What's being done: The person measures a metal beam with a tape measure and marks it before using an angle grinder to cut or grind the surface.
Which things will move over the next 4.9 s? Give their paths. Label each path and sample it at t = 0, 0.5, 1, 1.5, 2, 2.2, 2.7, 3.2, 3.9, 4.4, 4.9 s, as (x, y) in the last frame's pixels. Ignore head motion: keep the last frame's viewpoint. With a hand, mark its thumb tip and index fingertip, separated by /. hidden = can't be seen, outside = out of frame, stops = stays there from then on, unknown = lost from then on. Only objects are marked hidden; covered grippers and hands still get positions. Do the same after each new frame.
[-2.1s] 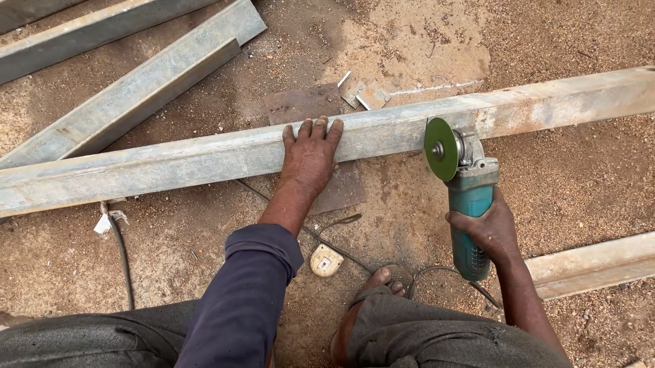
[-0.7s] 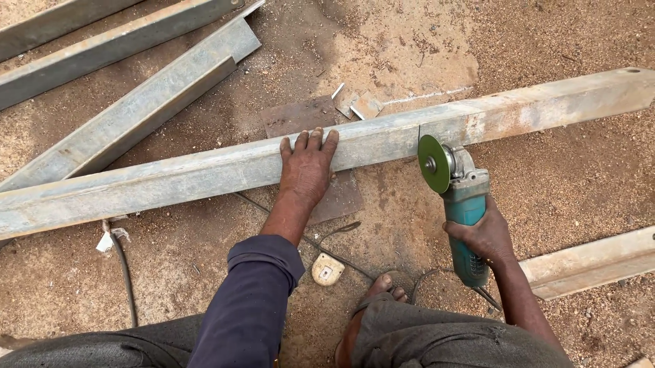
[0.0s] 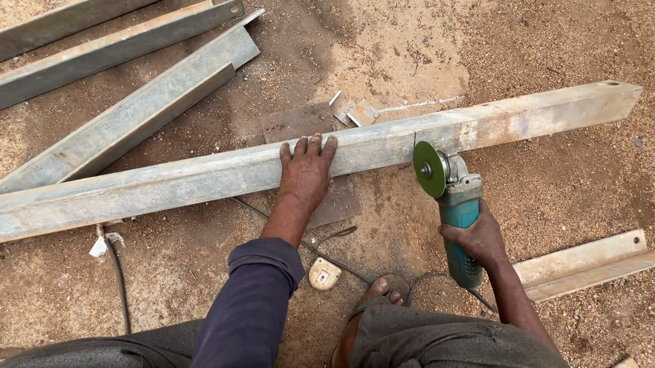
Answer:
teal angle grinder with green disc: (458, 210) (457, 208) (459, 208) (460, 207) (458, 202) (460, 203) (466, 199) (466, 198) (455, 201) stops
left hand: (328, 176)/(332, 139) (327, 177)/(332, 139) (328, 177)/(333, 138) (327, 176)/(334, 137) (316, 169)/(334, 133) (319, 175)/(337, 133) (330, 173)/(333, 130) (320, 162)/(335, 128) (326, 179)/(330, 135) stops

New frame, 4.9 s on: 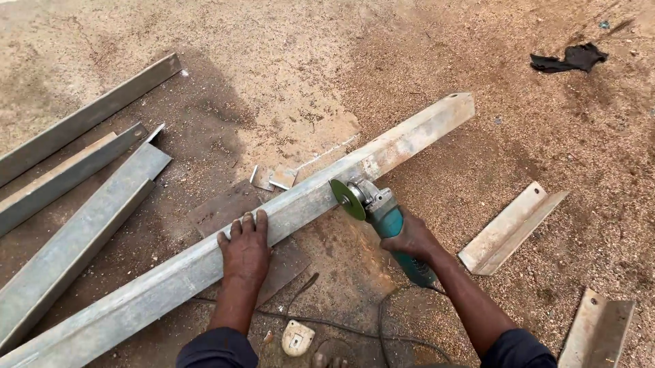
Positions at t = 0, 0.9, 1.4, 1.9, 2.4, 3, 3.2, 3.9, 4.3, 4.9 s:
left hand: (267, 249)/(260, 212) (262, 232)/(262, 204) stops

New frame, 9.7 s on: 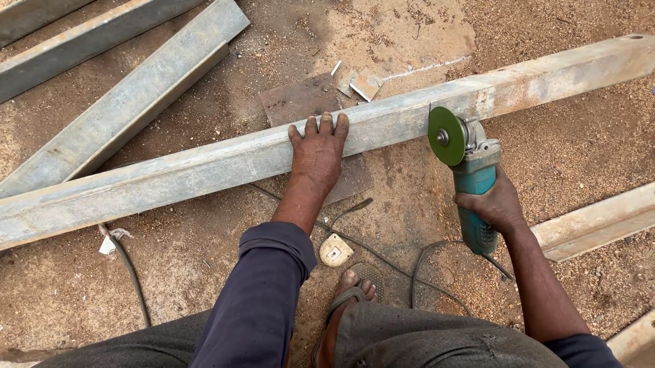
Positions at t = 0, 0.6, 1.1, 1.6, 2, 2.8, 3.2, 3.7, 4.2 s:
teal angle grinder with green disc: (474, 177) (475, 177) (475, 178) (476, 173) (477, 172) (478, 164) stops
right hand: (459, 202)/(477, 170) (458, 203)/(477, 170) (459, 204)/(478, 171) (459, 198)/(480, 168) (459, 197)/(482, 166) (459, 192)/(483, 160) stops

